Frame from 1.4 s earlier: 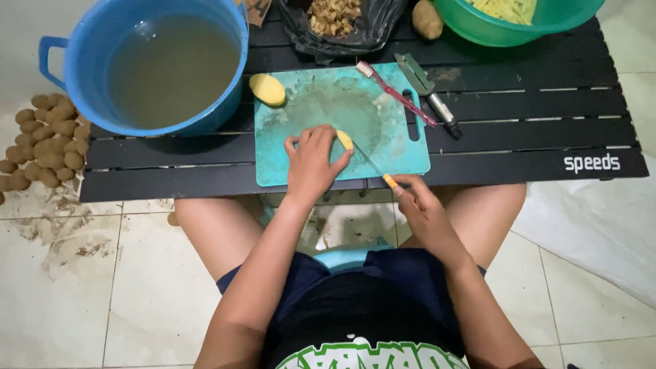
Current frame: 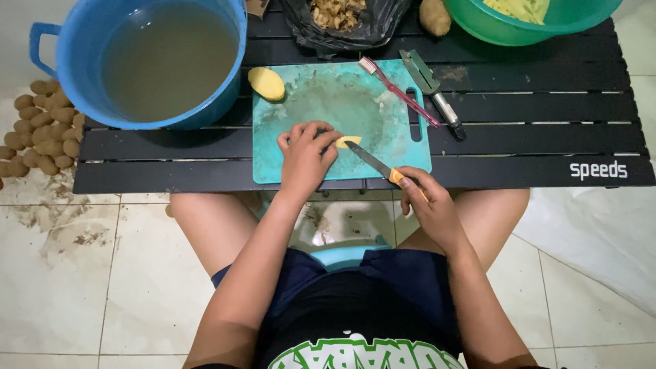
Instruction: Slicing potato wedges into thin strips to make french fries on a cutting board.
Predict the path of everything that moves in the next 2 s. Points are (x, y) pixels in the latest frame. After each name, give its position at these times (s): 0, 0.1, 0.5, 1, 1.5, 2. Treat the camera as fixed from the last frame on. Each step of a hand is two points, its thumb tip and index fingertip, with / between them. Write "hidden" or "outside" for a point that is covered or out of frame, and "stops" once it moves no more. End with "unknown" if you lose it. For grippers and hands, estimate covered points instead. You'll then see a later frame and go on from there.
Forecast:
knife with orange handle: (385, 170) (386, 170) (387, 168) (387, 171) (392, 183) (418, 151)
tiny potato scrap: hidden hidden hidden hidden (345, 156) (379, 101)
right hand: (406, 180)/(395, 168) (404, 182)/(395, 169) (402, 178)/(395, 168) (400, 180)/(394, 169) (412, 185)/(400, 178) (443, 163)/(430, 154)

